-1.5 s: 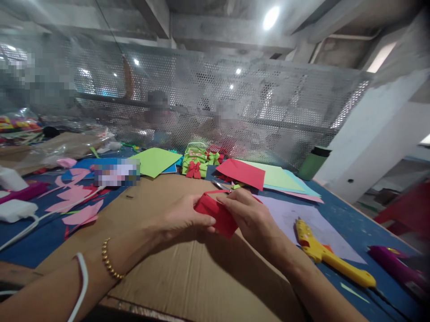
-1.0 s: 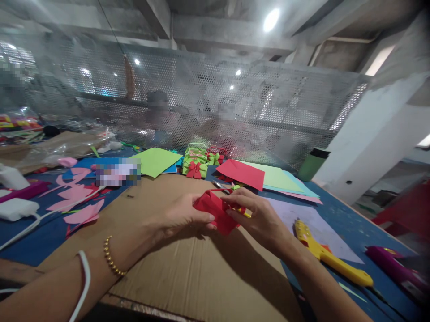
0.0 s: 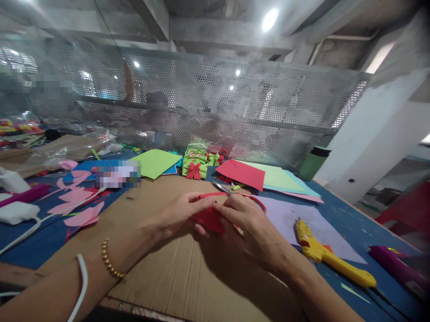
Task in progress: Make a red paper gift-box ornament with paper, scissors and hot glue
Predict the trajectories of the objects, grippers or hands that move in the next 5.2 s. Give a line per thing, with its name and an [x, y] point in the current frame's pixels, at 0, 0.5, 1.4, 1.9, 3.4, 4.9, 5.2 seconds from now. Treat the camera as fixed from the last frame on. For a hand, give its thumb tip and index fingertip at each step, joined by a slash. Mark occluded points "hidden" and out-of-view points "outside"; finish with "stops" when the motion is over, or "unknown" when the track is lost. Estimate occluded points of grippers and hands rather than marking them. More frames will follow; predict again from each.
red paper gift box: [211, 217] [200, 187] [206, 190] [209, 197] [209, 212] [199, 213] [199, 216]
left hand: [217, 197]/[223, 204] [191, 173]/[194, 171] [193, 176]/[199, 174] [199, 182]/[203, 181] [204, 190]/[207, 195] [200, 188]/[204, 194] [201, 191]/[205, 199]
right hand: [223, 217]/[211, 218] [258, 192]/[246, 184] [236, 212]/[230, 186] [246, 201]/[235, 195] [239, 214]/[231, 215] [227, 221]/[217, 219] [224, 225]/[221, 230]

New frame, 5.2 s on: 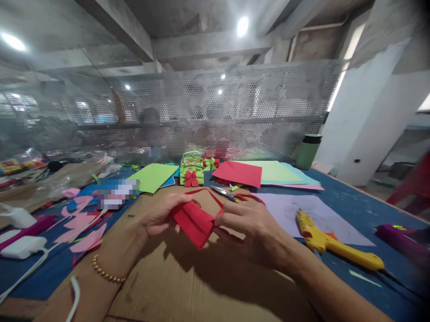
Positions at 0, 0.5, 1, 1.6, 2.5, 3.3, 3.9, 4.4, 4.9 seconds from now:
red paper gift box: [194, 223] [194, 224] [195, 222] [188, 211] [196, 214] [202, 203] [211, 203] stops
left hand: [194, 198]/[200, 205] [196, 199]/[199, 205] [195, 200]/[199, 204] [187, 192]/[189, 189] [193, 194]/[198, 193] [193, 189]/[199, 188] [201, 197]/[208, 196] [202, 201]/[206, 190] [198, 194]/[205, 195]
right hand: [216, 228]/[216, 233] [210, 233]/[211, 228] [212, 231]/[212, 227] [226, 211]/[225, 217] [223, 199]/[223, 194] [208, 225]/[210, 199] [222, 192]/[214, 202] [218, 200]/[213, 205] [221, 195]/[212, 204]

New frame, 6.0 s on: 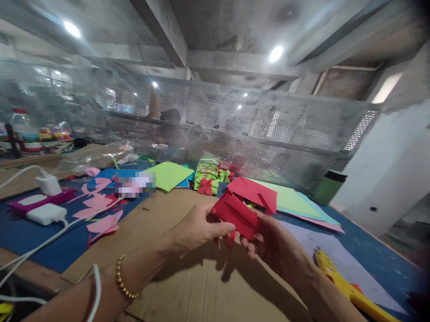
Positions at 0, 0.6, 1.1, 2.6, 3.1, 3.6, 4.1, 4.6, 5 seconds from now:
red paper gift box: [236, 216] [233, 220] [222, 207] [232, 200] [233, 198] [232, 199] [232, 197] [237, 199] [236, 215]
left hand: [239, 227]/[237, 224] [227, 207]/[227, 208] [213, 197]/[216, 202] [215, 189]/[213, 187] [218, 198]/[210, 199] [217, 199]/[211, 201] [219, 201]/[209, 199] [221, 210]/[215, 206] [215, 211]/[210, 208]
right hand: [251, 213]/[236, 220] [246, 212]/[239, 228] [253, 210]/[252, 218] [253, 219]/[256, 223] [253, 218]/[254, 222] [252, 218]/[254, 222] [261, 208]/[252, 215] [255, 217]/[253, 212] [245, 220]/[245, 218]

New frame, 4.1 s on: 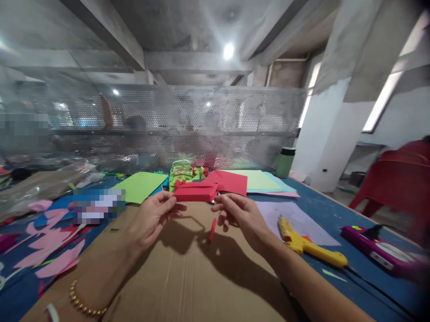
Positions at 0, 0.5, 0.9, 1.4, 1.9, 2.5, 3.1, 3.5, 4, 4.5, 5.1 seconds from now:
red paper gift box: [196, 192] [200, 192] [203, 207] [204, 213] [202, 212] [188, 216] [195, 222] [198, 227] [202, 229] [201, 231] [195, 224]
small red paper strip: [212, 230] [212, 230] [212, 230] [212, 232] [208, 231] [211, 240] stops
left hand: [183, 199]/[176, 199] [188, 207]/[184, 205] [184, 210]/[180, 208] [186, 221]/[194, 204] [195, 216]/[205, 203] [184, 203]/[185, 215] [189, 205]/[195, 215] [193, 214]/[196, 220] [197, 230]/[199, 224] [196, 223]/[199, 223] [191, 206]/[193, 207]
right hand: [220, 195]/[216, 203] [214, 205]/[216, 201] [210, 210]/[212, 208] [219, 211]/[216, 202] [219, 200]/[215, 203] [203, 199]/[196, 191] [203, 212]/[194, 207] [204, 215]/[196, 211] [206, 215]/[202, 215] [205, 217]/[196, 219] [215, 200]/[209, 200]

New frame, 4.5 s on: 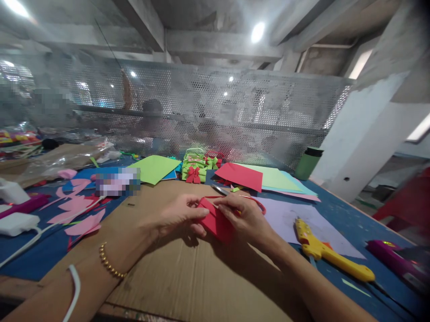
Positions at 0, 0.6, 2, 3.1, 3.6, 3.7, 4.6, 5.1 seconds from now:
red paper gift box: [216, 220] [211, 212] [207, 205] [207, 205] [207, 203] [207, 203] [208, 208] [209, 201]
yellow hot glue gun: [322, 251] [322, 251] [322, 251] [322, 251] [322, 251] [322, 251] [322, 251] [340, 263]
left hand: [213, 211]/[214, 212] [208, 194]/[209, 195] [205, 191]/[203, 178] [208, 200]/[210, 196] [206, 197]/[210, 191] [207, 198]/[211, 193] [209, 201]/[213, 195] [207, 194]/[214, 191]
right hand: [221, 206]/[211, 207] [235, 192]/[227, 191] [224, 200]/[215, 200] [214, 213]/[211, 193] [276, 166]/[265, 168] [302, 168]/[291, 168] outside [351, 278]/[336, 265]

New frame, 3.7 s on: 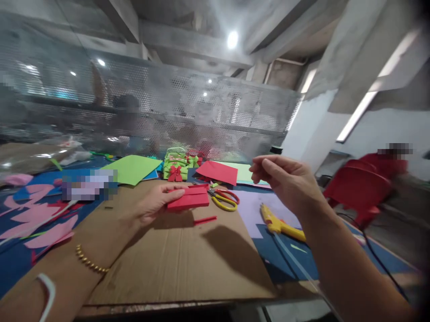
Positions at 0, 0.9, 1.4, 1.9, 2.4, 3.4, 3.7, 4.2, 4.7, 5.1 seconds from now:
yellow hot glue gun: [282, 226] [282, 226] [290, 233] [287, 226] [247, 203] [222, 206] stops
right hand: [261, 163]/[254, 163] [381, 179]/[346, 183] [297, 243]/[289, 236] [287, 235]/[281, 220] [249, 218]/[238, 201] [227, 217]/[217, 205] [229, 218]/[220, 204] [225, 216]/[220, 208] [226, 216]/[221, 211] [229, 216]/[224, 210]

